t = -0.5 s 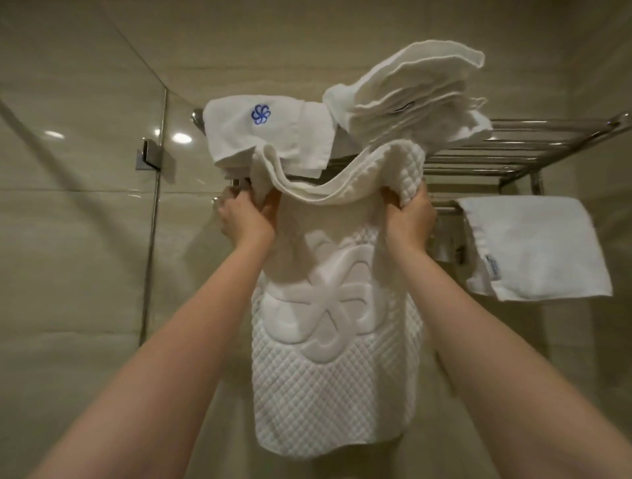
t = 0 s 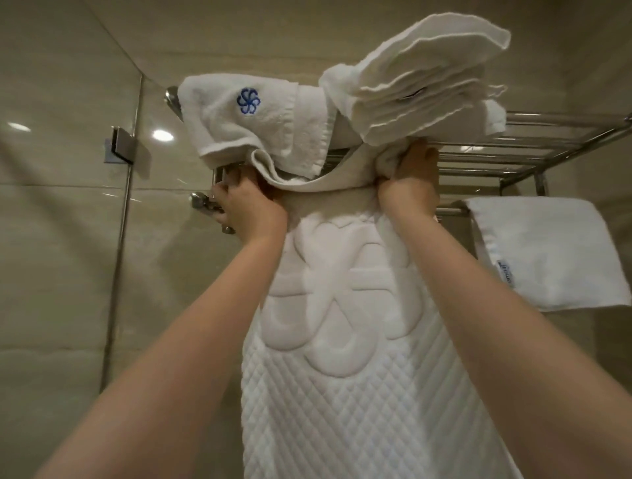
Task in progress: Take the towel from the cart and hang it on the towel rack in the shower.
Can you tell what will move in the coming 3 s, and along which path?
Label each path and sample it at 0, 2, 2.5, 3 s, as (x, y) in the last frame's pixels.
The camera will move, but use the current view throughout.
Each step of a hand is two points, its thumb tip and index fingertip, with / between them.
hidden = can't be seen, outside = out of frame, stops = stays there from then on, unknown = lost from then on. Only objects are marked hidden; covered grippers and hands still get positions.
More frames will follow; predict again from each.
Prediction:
white quilted towel with embossed flower: (346, 316) (326, 333) (324, 310) (323, 281)
right hand: (388, 179)/(419, 145) (456, 223)/(448, 218) unknown

